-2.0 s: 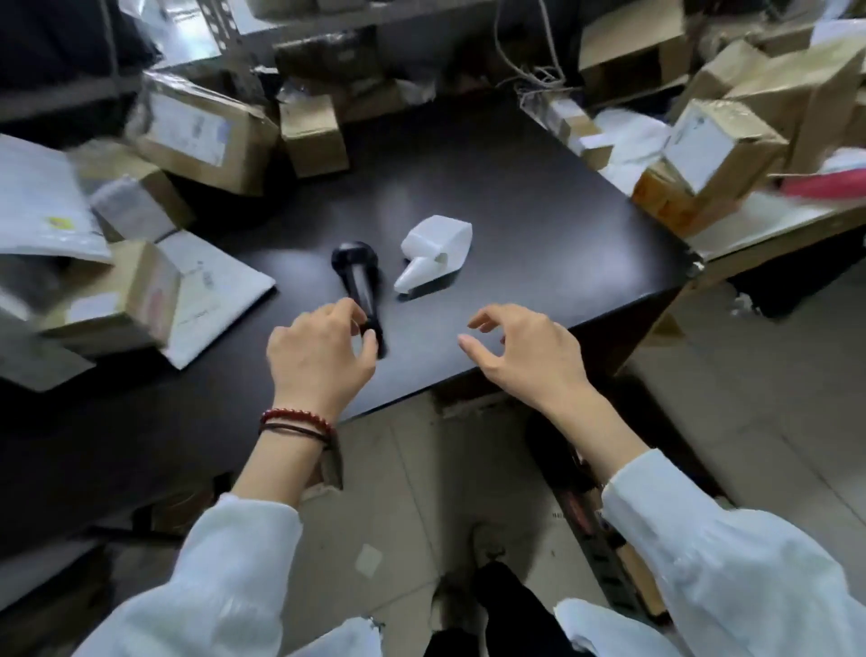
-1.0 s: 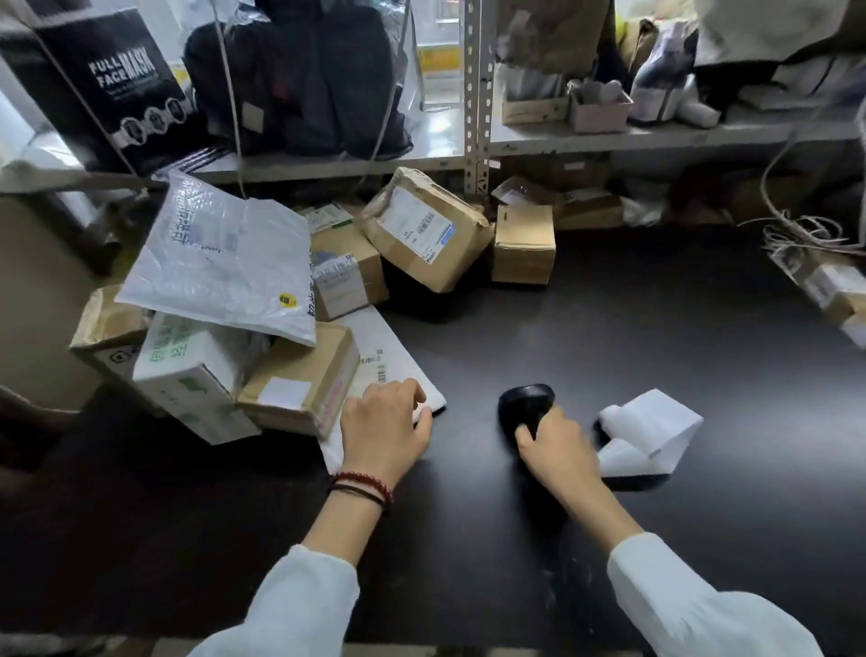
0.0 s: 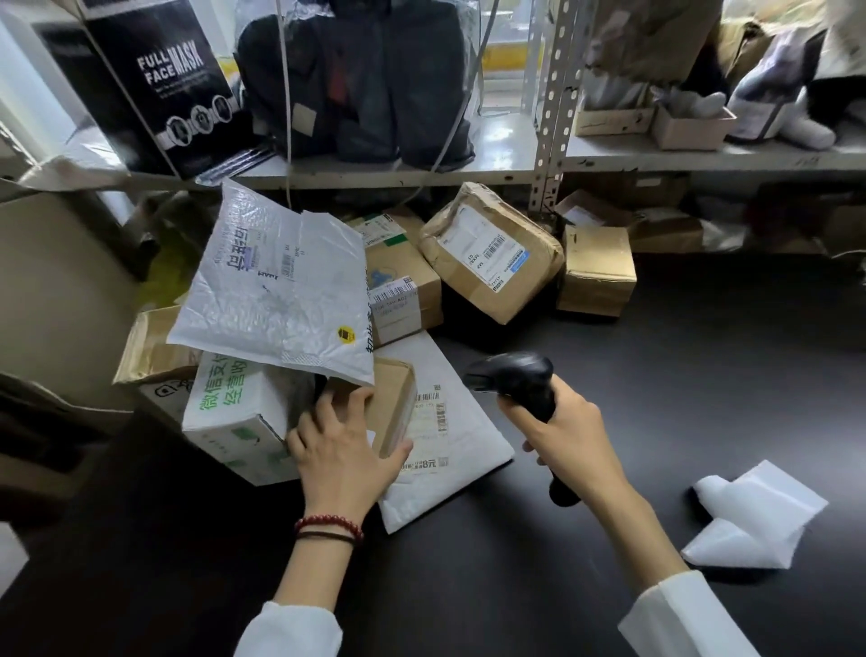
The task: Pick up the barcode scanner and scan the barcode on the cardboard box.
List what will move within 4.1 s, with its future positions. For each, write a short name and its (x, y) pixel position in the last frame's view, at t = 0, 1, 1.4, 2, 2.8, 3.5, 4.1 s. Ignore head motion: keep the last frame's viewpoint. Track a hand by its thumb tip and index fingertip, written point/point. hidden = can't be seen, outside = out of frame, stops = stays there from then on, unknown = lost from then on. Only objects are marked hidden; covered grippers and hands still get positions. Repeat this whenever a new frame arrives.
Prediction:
black barcode scanner: (533, 398) (672, 433) (657, 432) (648, 427) (648, 431) (663, 418) (694, 431)
small brown cardboard box: (372, 406) (526, 405) (503, 380) (471, 379) (505, 395) (530, 369) (547, 371)
left hand: (408, 447)/(362, 401) (525, 399)/(519, 363) (529, 382)/(485, 351) (454, 361)/(439, 362) (507, 387)/(476, 367) (563, 412)/(495, 339) (575, 426)/(534, 328)
right hand: (502, 395)/(510, 393) (638, 421)/(650, 420) (628, 423)/(637, 422) (618, 418)/(627, 417) (619, 421)/(625, 421) (628, 406)/(644, 402) (659, 417)/(676, 422)

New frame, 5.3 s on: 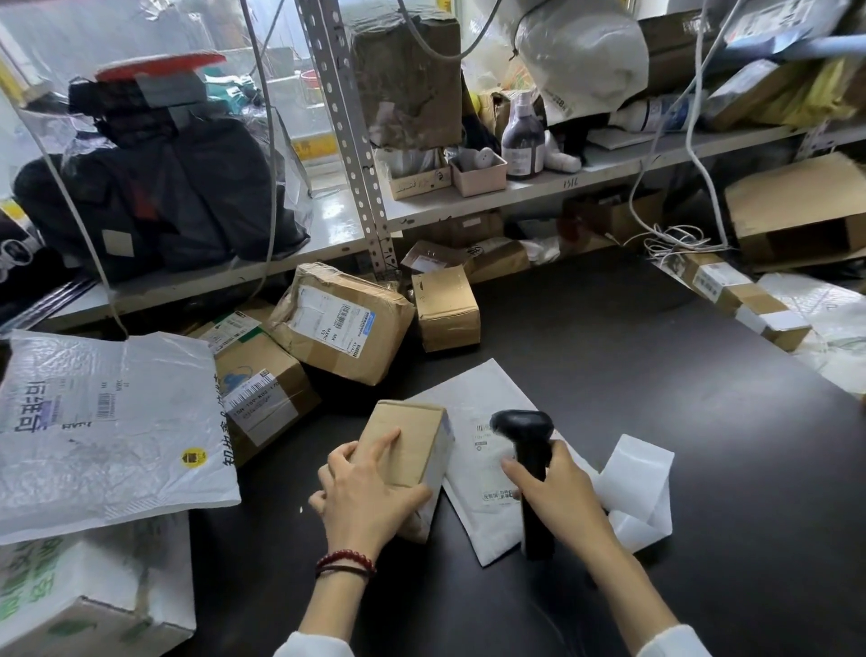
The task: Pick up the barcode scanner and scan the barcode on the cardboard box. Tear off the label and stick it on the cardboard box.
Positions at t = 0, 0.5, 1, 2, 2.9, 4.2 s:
black barcode scanner: (532, 461) (506, 473) (518, 467) stops
white strip of label paper: (636, 492) (636, 492) (633, 500) (625, 512) (625, 506) (617, 490)
small white printed label: hidden hidden hidden (635, 519) (593, 469) (402, 425)
left hand: (426, 480)/(393, 421) (460, 460)/(445, 422) (605, 504)/(620, 493) (619, 534)/(616, 508) (589, 462)/(591, 458) (389, 491)/(339, 505)
right hand: (503, 456)/(526, 451) (498, 471)/(500, 459) (632, 487)/(631, 491) (617, 525)/(629, 501) (613, 468)/(618, 453) (410, 415)/(403, 404)

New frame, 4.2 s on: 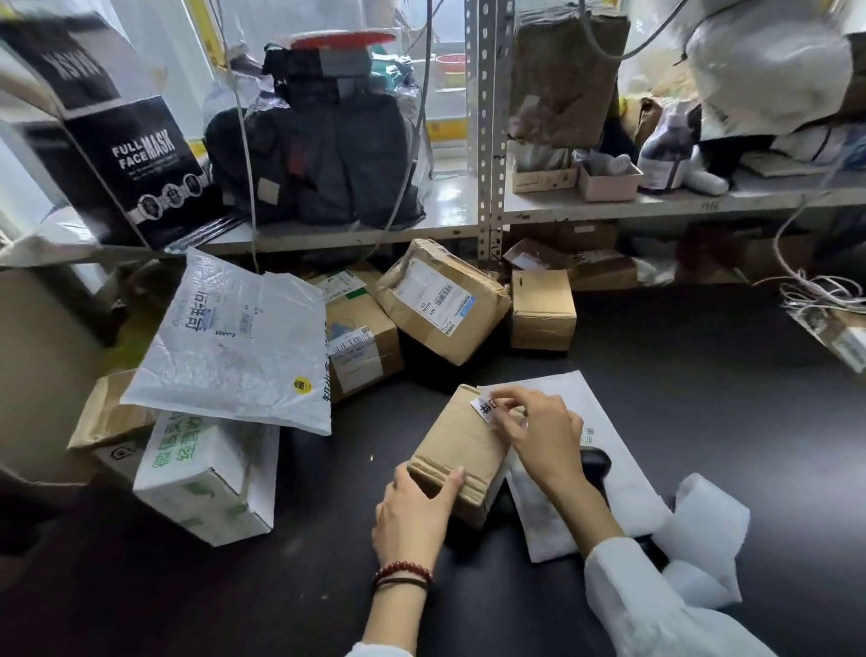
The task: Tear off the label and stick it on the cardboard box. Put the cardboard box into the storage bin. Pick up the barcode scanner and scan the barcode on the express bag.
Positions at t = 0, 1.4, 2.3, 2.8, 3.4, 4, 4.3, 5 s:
small brown cardboard box: (464, 450) outside outside outside outside outside outside hidden
small white printed label: (484, 408) outside hidden outside outside outside outside hidden
left hand: (461, 464)/(410, 463) outside outside outside outside outside outside (636, 650)/(613, 619)
right hand: (494, 400)/(490, 388) outside outside outside outside outside outside outside/(735, 655)

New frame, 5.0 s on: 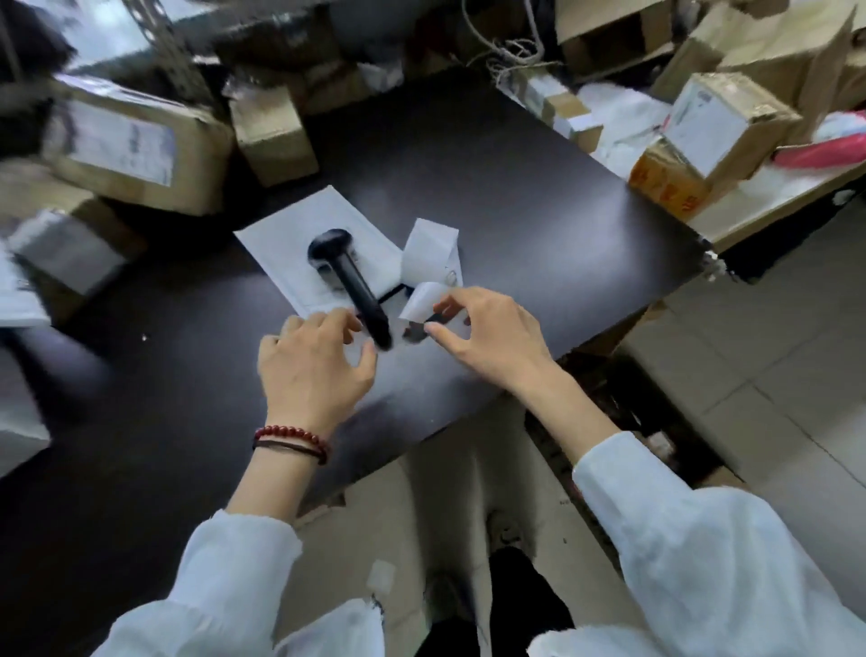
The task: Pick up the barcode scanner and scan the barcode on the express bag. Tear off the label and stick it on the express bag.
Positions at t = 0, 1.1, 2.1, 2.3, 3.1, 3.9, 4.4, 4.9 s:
black barcode scanner: (348, 278) (336, 249) (303, 239) (302, 200) (308, 218) (337, 268) stops
white strip of label paper: (429, 271) (429, 271) (429, 271) (429, 271) (429, 271) (429, 271) (433, 278) (431, 294)
white padded express bag: (322, 257) (322, 257) (220, 278) (199, 259) (201, 260) (239, 311) (227, 305) (227, 305)
left hand: (368, 339)/(353, 331) (279, 283)/(261, 272) (244, 328)/(200, 320) (232, 313)/(182, 309) (229, 313)/(182, 307) (232, 311)/(204, 278) (407, 280)/(429, 264) (432, 284)/(420, 273)
right hand: (427, 324)/(436, 311) (320, 256)/(352, 252) (273, 242)/(289, 234) (267, 200)/(276, 197) (273, 217)/(285, 208) (319, 255)/(340, 257) (432, 268)/(438, 262) (449, 294)/(435, 269)

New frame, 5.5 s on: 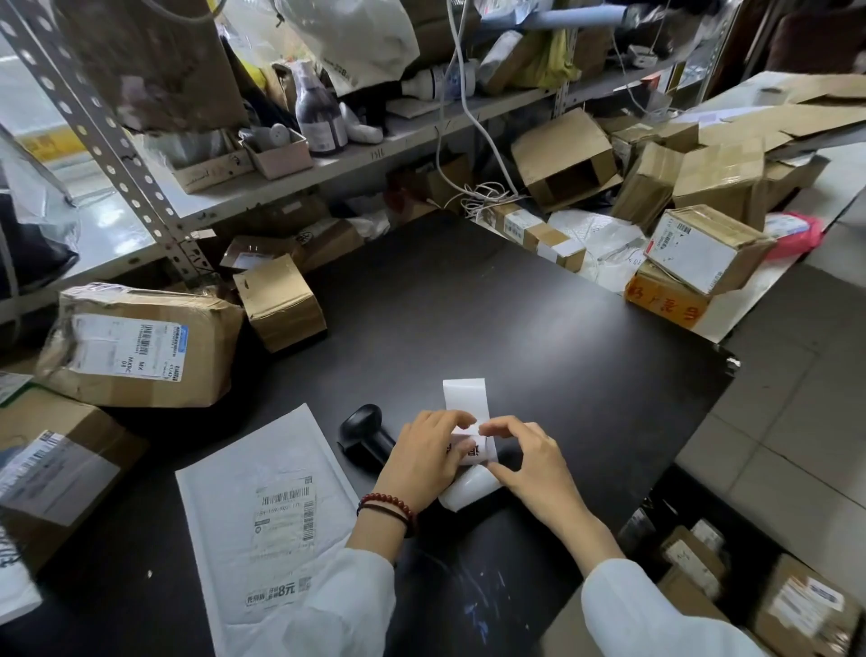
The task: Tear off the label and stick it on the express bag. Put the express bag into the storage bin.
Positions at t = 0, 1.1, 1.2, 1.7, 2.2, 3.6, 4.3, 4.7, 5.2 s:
white strip of label paper: (468, 442) (452, 473) (450, 476) (446, 457) (451, 440) stops
white padded express bag: (271, 528) (271, 528) (271, 528) (271, 528) (275, 530) (324, 483) (661, 507) (760, 570) (850, 525)
small white printed label: (468, 446) (462, 457) (459, 465) (381, 430) (253, 461) (296, 410) (698, 446) (805, 517) outside
left hand: (471, 434)/(475, 418) (470, 440)/(462, 435) (470, 434)/(459, 436) (393, 423)/(384, 412) (264, 487)/(230, 435) (279, 482)/(200, 467) (633, 500)/(606, 437) (741, 561)/(719, 491) (834, 537)/(801, 478)
right hand: (483, 466)/(479, 433) (470, 461)/(464, 425) (471, 470)/(461, 429) (414, 425)/(428, 389) (265, 443)/(272, 442) (327, 448)/(349, 370) (689, 506)/(761, 463) (773, 575)/(859, 551) (862, 543)/outside

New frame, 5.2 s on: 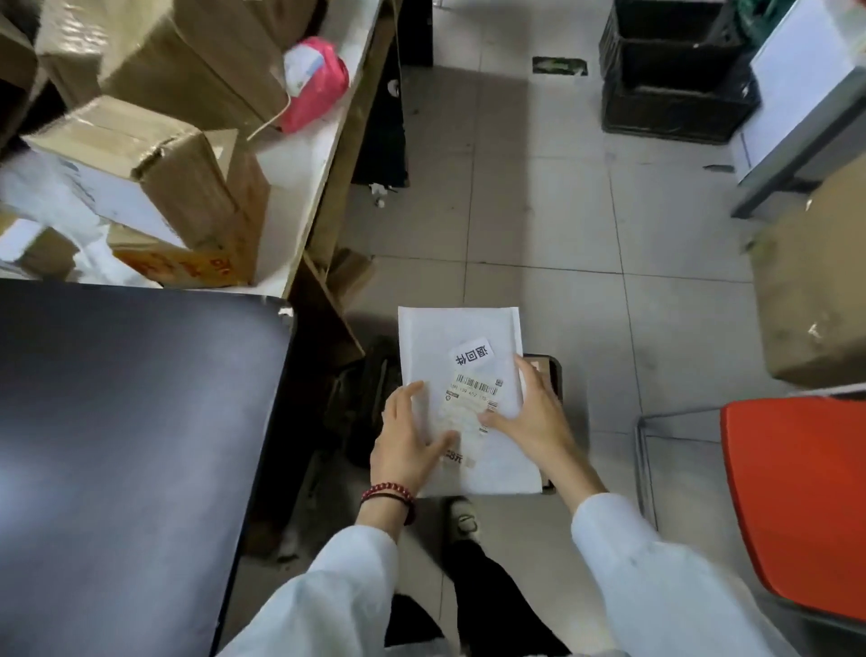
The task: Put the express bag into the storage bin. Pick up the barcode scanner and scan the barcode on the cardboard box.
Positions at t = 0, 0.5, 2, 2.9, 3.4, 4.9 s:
white padded express bag: (467, 400) (432, 409) (410, 380) hidden hidden hidden
small white printed label: (472, 354) (436, 382) hidden hidden hidden hidden
left hand: (456, 428)/(420, 379) (434, 420)/(405, 400) (427, 384)/(414, 380) outside outside unknown
right hand: (477, 413)/(513, 351) (440, 423)/(458, 389) (483, 387)/(488, 360) outside outside outside

